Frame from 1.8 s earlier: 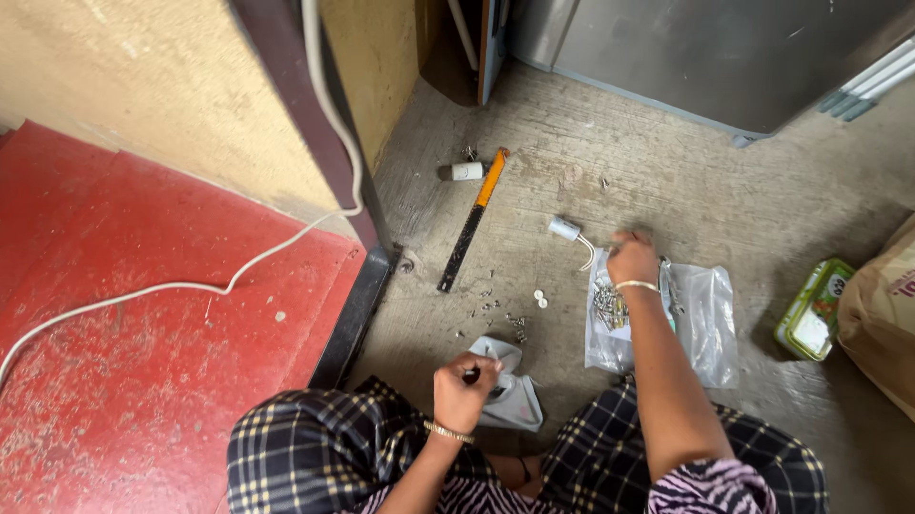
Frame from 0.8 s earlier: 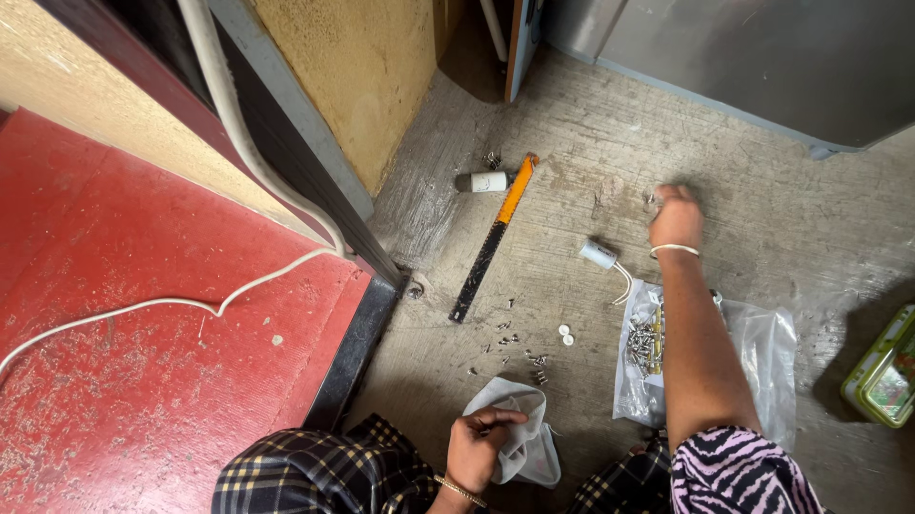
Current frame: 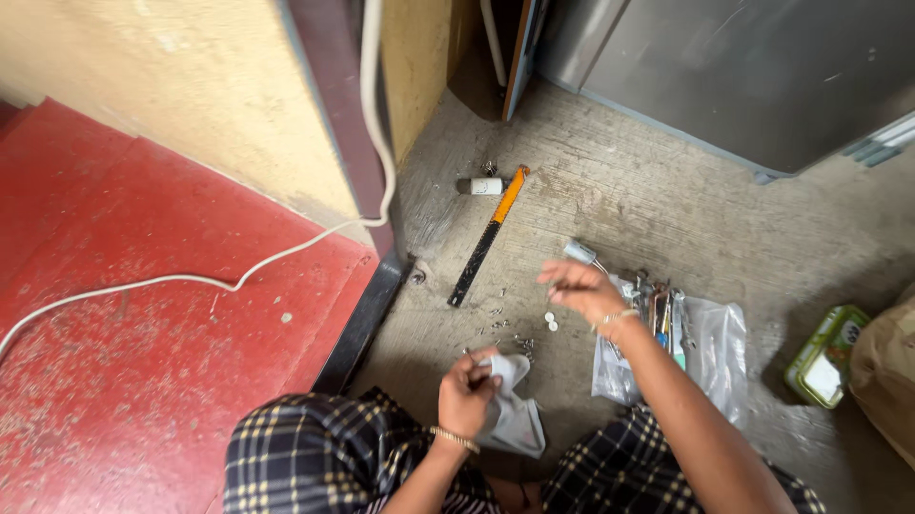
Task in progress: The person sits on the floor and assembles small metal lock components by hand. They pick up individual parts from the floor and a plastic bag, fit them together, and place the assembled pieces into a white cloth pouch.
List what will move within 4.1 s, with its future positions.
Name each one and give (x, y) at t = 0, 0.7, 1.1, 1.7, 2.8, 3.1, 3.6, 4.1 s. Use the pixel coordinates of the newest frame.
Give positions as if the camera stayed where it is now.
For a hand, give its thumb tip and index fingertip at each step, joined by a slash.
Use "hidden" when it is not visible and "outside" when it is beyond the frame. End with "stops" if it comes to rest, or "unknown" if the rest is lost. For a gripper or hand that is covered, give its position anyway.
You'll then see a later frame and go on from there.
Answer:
white cloth pouch: (509, 407) (499, 382) (493, 391) (494, 400) (498, 407) (498, 403) (505, 427) (511, 421)
small metal screw: (549, 290) (503, 359) (493, 365) (496, 384) (499, 380) (505, 384) (483, 397) hidden
left hand: (498, 381)/(494, 350) (499, 368)/(467, 323) (497, 379)/(469, 332) (502, 394)/(461, 344) (494, 388)/(479, 345) (508, 398)/(487, 350) (504, 387)/(471, 373) (497, 391)/(483, 349)
right hand: (556, 296)/(549, 278) (507, 361)/(515, 336) (495, 360)/(504, 352) (504, 376)/(522, 382) (509, 377)/(525, 358) (519, 375)/(515, 375) (507, 402)/(490, 393) (507, 404)/(502, 392)

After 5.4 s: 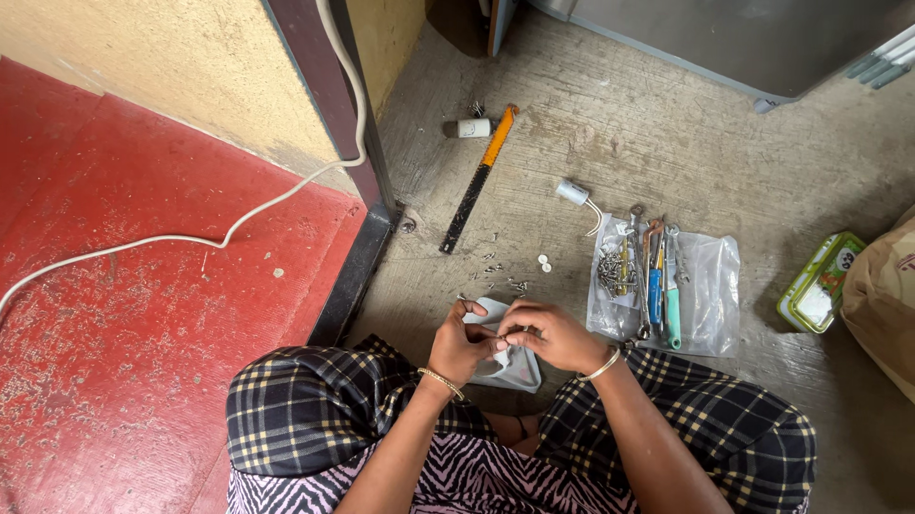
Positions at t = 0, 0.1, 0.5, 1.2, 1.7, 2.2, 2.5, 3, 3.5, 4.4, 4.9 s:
white cloth pouch: (506, 357) (508, 358) (508, 358) (511, 357) (500, 346) (496, 374) (505, 376) (505, 369) stops
small metal screw: (499, 340) (501, 341) (495, 338) (508, 322) hidden hidden hidden hidden hidden hidden hidden
small metal screw: hidden hidden hidden hidden hidden hidden (524, 290) (532, 285) (497, 324) stops
left hand: (503, 340)/(482, 314) (502, 340)/(483, 313) (498, 344)/(476, 308) (510, 349)/(489, 314) (484, 365)/(486, 345) (489, 372)/(496, 362) (505, 351)/(500, 327) (498, 345)/(495, 321) (490, 336)/(470, 295) (490, 337)/(464, 293) (499, 334)/(459, 287)
right hand: (506, 342)/(503, 333) (505, 341)/(500, 334) (498, 339)/(496, 332) (513, 322)/(517, 328) (591, 268)/(600, 266) (543, 288)/(540, 282) (525, 290)/(530, 282) (534, 284)/(535, 278) (504, 327)/(499, 321) (501, 323)/(518, 313) (509, 322)/(522, 313)

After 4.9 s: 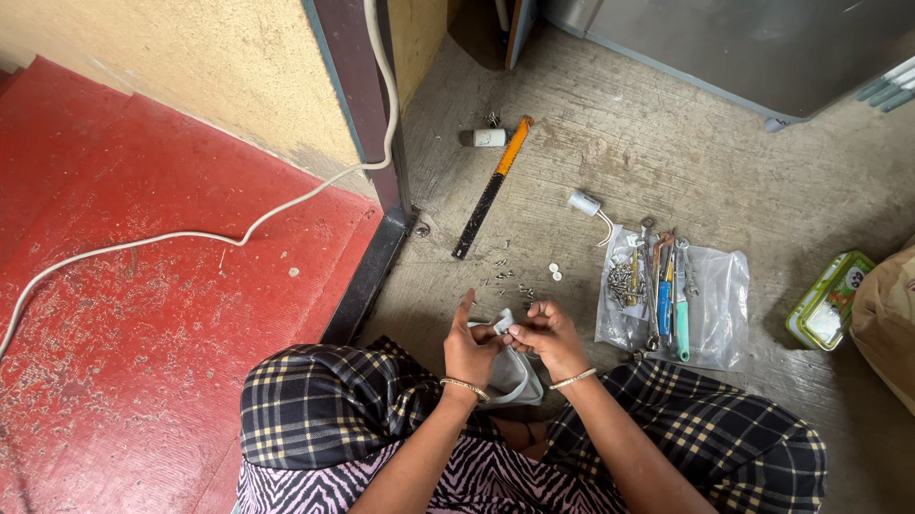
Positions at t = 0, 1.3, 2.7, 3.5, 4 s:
small metal screw: (508, 331) (507, 327) (497, 323) (546, 296) hidden
left hand: (508, 337)/(469, 290) (505, 334)/(483, 298) (489, 320)/(476, 318) (487, 319)/(498, 317) (490, 336)/(485, 325)
right hand: (517, 326)/(530, 317) (511, 331)/(514, 322) (504, 337)/(503, 325) (548, 298)/(550, 307) (600, 275)/(607, 258)

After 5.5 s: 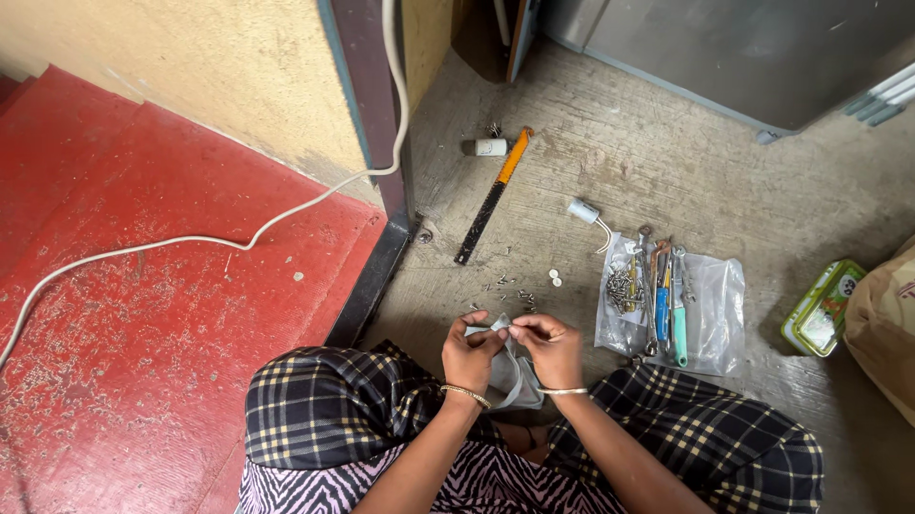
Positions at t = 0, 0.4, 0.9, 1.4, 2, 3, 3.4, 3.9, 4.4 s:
small metal screw: (510, 328) (503, 331) (514, 330) (503, 335) (500, 332) (501, 328) (499, 327) (502, 329) (617, 287)
left hand: (503, 333)/(484, 317) (501, 332)/(481, 310) (505, 337)/(491, 304) (493, 336)/(487, 320) (497, 328)/(487, 327) (499, 327)/(478, 331) (493, 325)/(478, 320) (497, 337)/(498, 318) (492, 344)/(506, 332)
right hand: (513, 329)/(515, 323) (509, 329)/(512, 325) (516, 329)/(517, 328) (510, 338)/(505, 337) (508, 341)/(501, 335) (501, 340)/(501, 326) (506, 339)/(507, 329) (513, 336)/(508, 326) (620, 284)/(622, 279)

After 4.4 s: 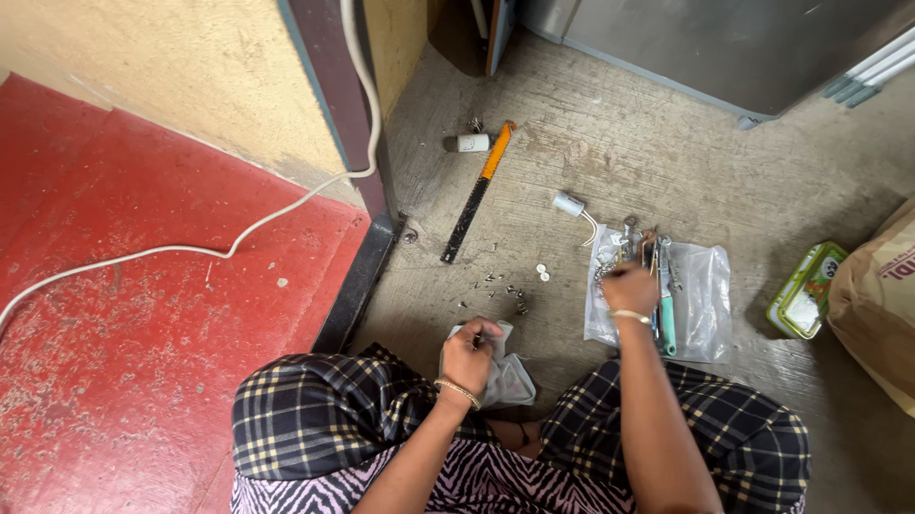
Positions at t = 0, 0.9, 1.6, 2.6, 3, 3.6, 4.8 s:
small metal screw: hidden (511, 264) (506, 330) stops
left hand: (483, 341)/(496, 329) (487, 339)/(490, 300) (499, 342)/(482, 306) (499, 338)/(474, 305) (500, 338)/(474, 305) (501, 337)/(473, 298) (500, 336)/(485, 311)
right hand: (609, 273)/(612, 268) (509, 259)/(513, 261) (509, 333)/(509, 326) (511, 329)/(523, 330) (515, 330)/(525, 331) (509, 331)/(512, 319) (510, 339)/(515, 328)

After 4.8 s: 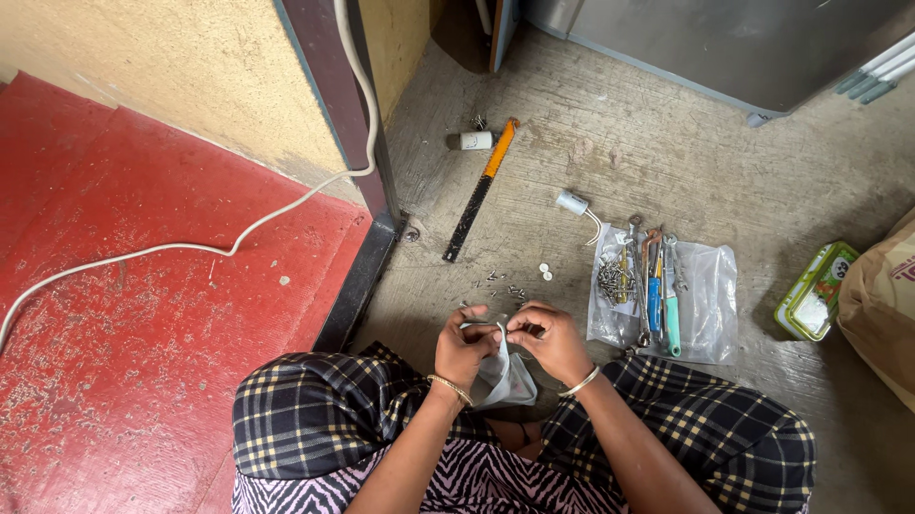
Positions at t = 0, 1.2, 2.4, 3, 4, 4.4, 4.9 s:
small metal screw: (505, 331) (494, 332) (490, 324) (493, 325) (522, 321) hidden hidden
left hand: (497, 335)/(483, 310) (493, 325)/(487, 319) (495, 326)/(482, 314) (498, 332)/(490, 320) (497, 338)/(498, 315) (515, 359)/(514, 349) (511, 371)/(519, 368)
right hand: (507, 338)/(512, 328) (497, 343)/(496, 335) (499, 334)/(498, 324) (501, 342)/(498, 325) (528, 320)/(523, 318) (634, 279)/(636, 262) (504, 286)/(490, 275)

